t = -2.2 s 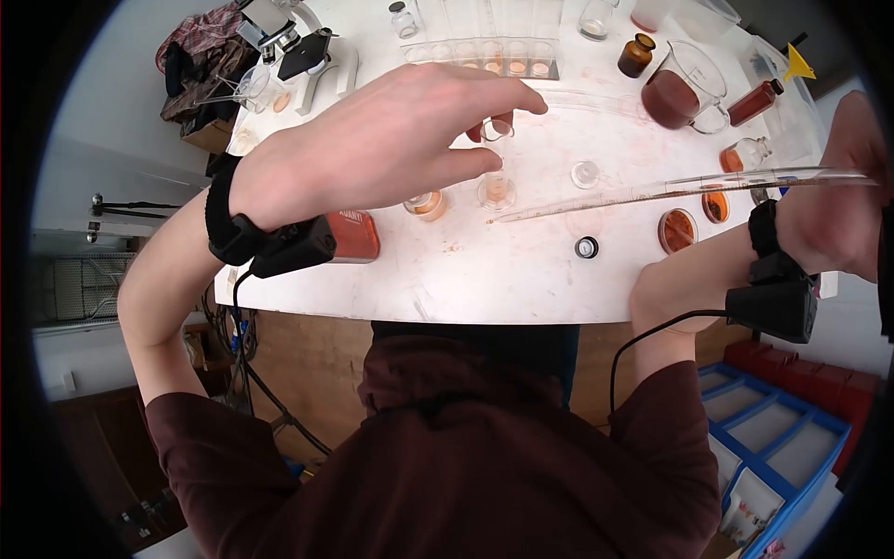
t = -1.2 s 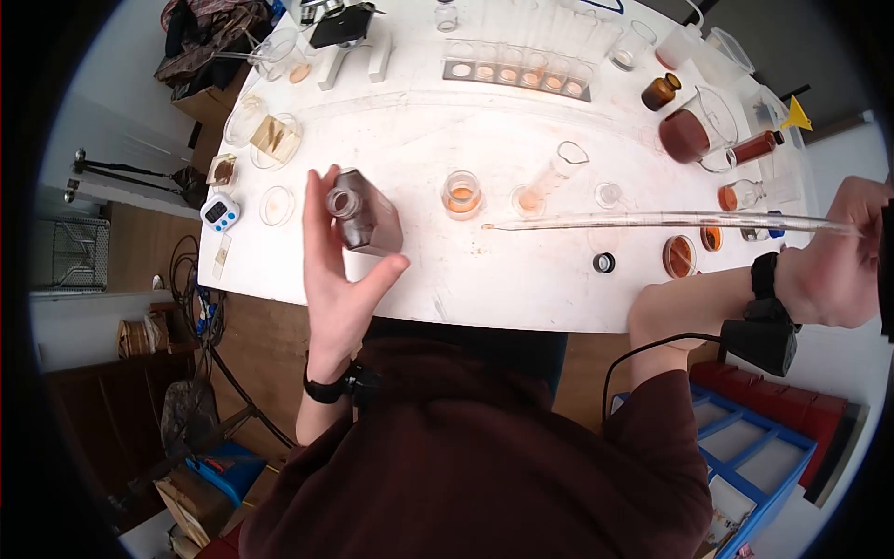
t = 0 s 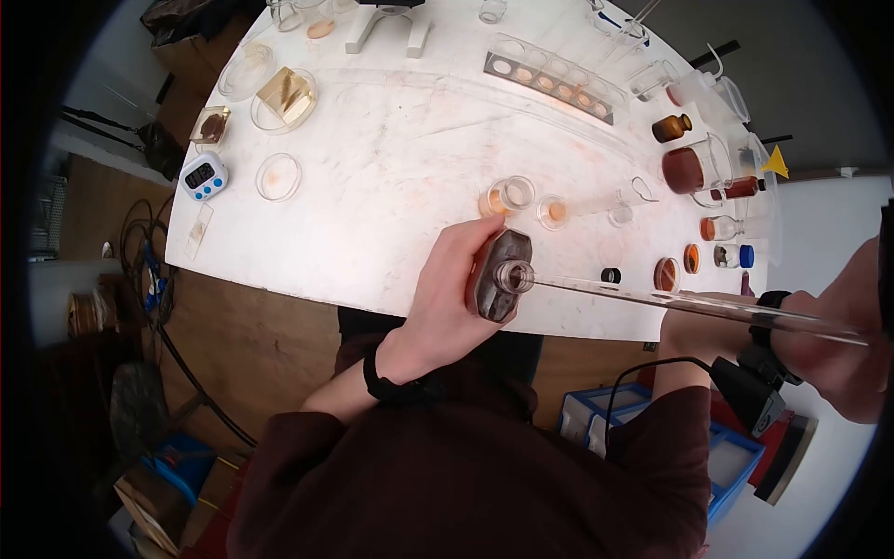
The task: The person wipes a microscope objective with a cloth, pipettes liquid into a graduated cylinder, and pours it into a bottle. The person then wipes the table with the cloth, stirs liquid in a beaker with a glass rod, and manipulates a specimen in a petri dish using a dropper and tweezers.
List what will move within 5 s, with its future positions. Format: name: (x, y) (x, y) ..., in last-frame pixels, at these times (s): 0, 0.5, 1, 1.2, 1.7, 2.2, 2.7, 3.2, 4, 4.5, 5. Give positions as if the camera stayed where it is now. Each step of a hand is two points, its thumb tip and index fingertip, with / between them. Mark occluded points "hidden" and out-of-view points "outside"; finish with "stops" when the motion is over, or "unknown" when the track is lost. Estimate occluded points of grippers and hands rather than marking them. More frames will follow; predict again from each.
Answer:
long glass pipette with blue bulb: (698, 307) (633, 295) (591, 293) (589, 293) (589, 297) (588, 299) (589, 291) (575, 294) (644, 304) (705, 319) (700, 314)
left hand: (507, 288)/(498, 216) (511, 292)/(503, 219) (515, 293)/(503, 219) (514, 293)/(501, 219) (522, 298)/(501, 220) (523, 300)/(502, 221) (507, 291)/(502, 224) (508, 295)/(504, 224) (516, 297)/(503, 223) (508, 293)/(503, 222) (509, 293)/(503, 224)

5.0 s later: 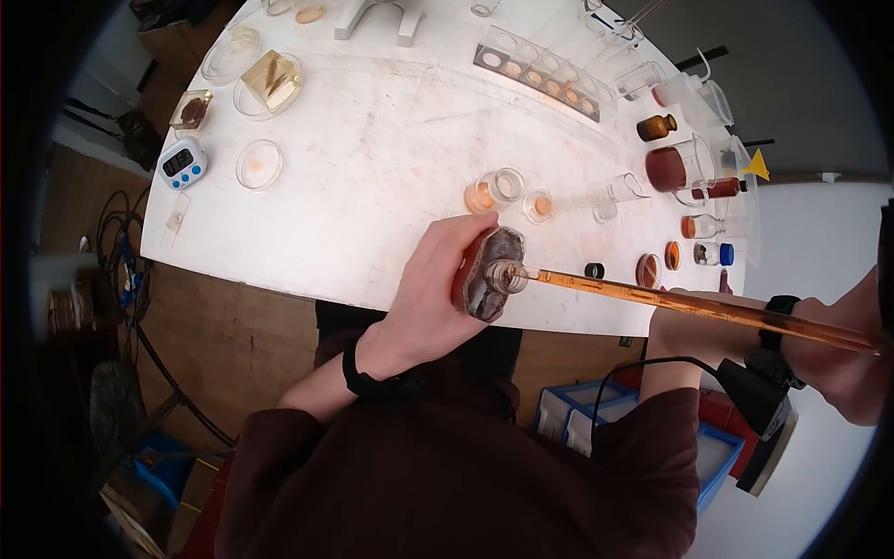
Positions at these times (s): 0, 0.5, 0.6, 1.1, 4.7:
flat glass bottle of reddish liquid: (487, 273) (486, 273) (485, 274) (478, 273) (417, 248)
left hand: (496, 286)/(493, 216) (493, 283)/(490, 216) (494, 284)/(490, 216) (490, 292)/(491, 222) (446, 269)/(420, 189)

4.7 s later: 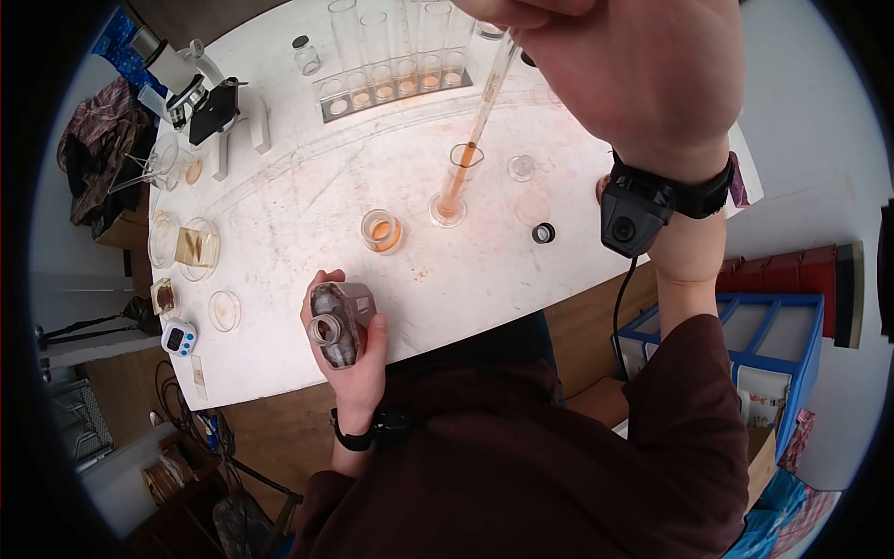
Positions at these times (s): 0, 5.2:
flat glass bottle of reddish liquid: (342, 319) (379, 312)
left hand: (379, 320)/(317, 273) (394, 315)/(339, 267)

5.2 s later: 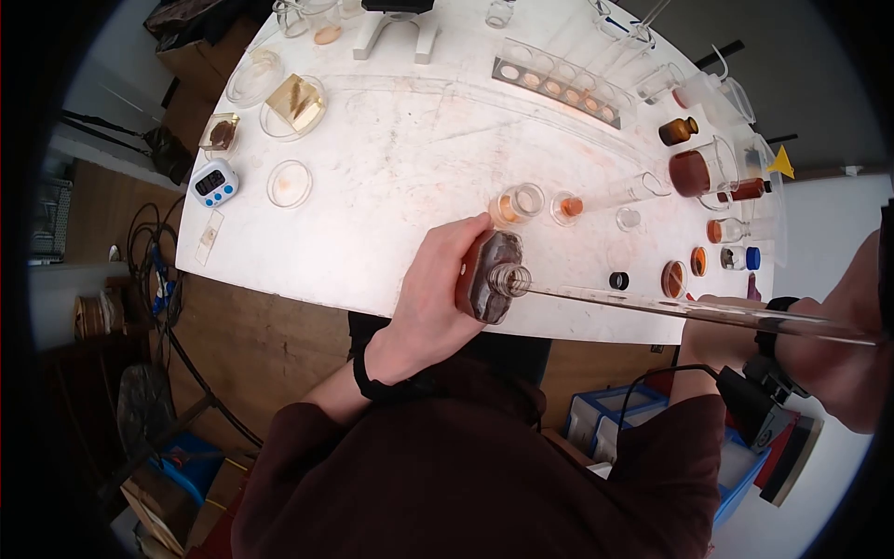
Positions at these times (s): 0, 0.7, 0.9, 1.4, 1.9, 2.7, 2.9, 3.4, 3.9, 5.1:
long glass pipette with blue bulb: (698, 310) (569, 300) (596, 300) (718, 307) (756, 341) (718, 296) (717, 293) (726, 287) (725, 290) (722, 280)
flat glass bottle of reddish liquid: (490, 275) (485, 269) (501, 268) (560, 289) stops
left hand: (492, 285)/(486, 214) (500, 289)/(484, 214) (523, 288)/(503, 221) (569, 302)/(570, 239) (577, 314)/(569, 241) (569, 303)/(568, 241) stops

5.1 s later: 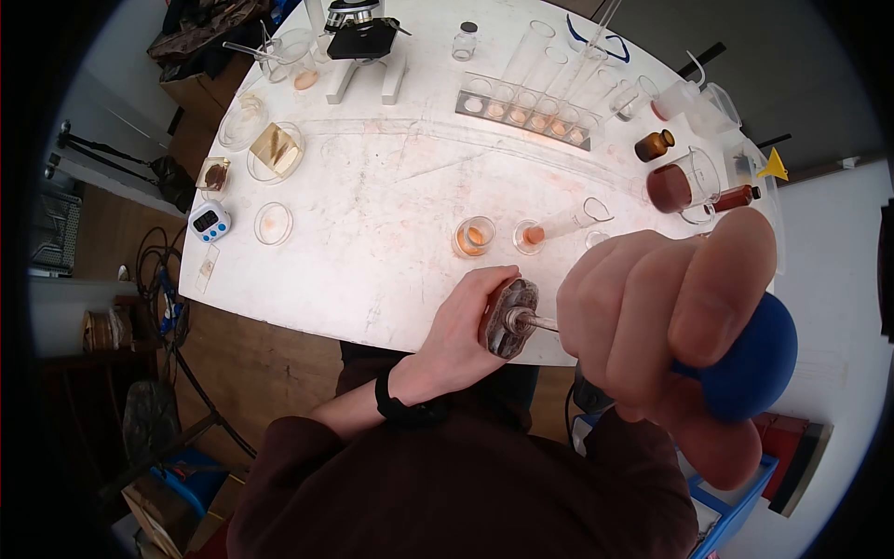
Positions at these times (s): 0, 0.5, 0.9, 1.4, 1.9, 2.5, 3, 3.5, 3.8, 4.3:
long glass pipette with blue bulb: (553, 326) (564, 331) (578, 334) (670, 340) (693, 335) (713, 338) (714, 334) (720, 312) (746, 201) (740, 184)
right hand: (709, 521)/(700, 327) (672, 468)/(619, 361) (618, 414)/(599, 350) (803, 423)/(775, 365) unknown

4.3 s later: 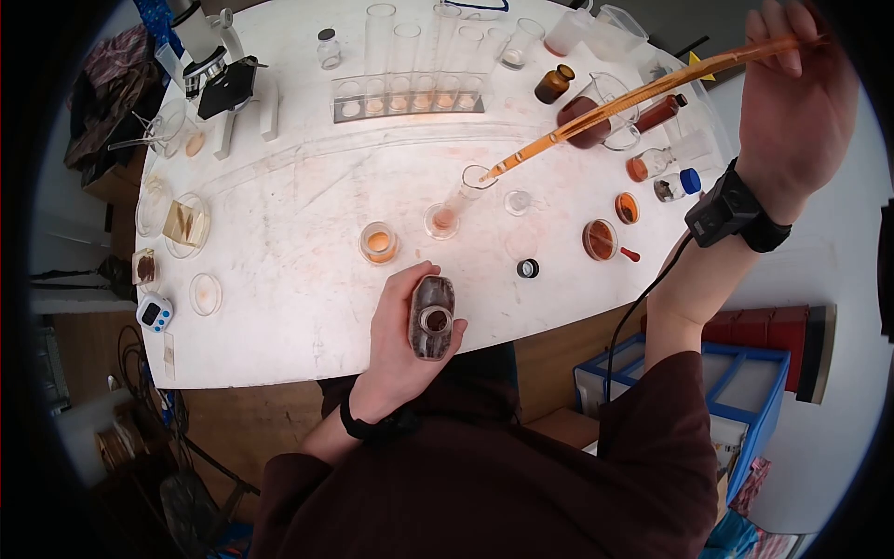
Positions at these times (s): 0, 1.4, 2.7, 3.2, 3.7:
long glass pipette with blue bulb: (643, 94) (565, 100) (563, 93) (562, 96) (559, 105)

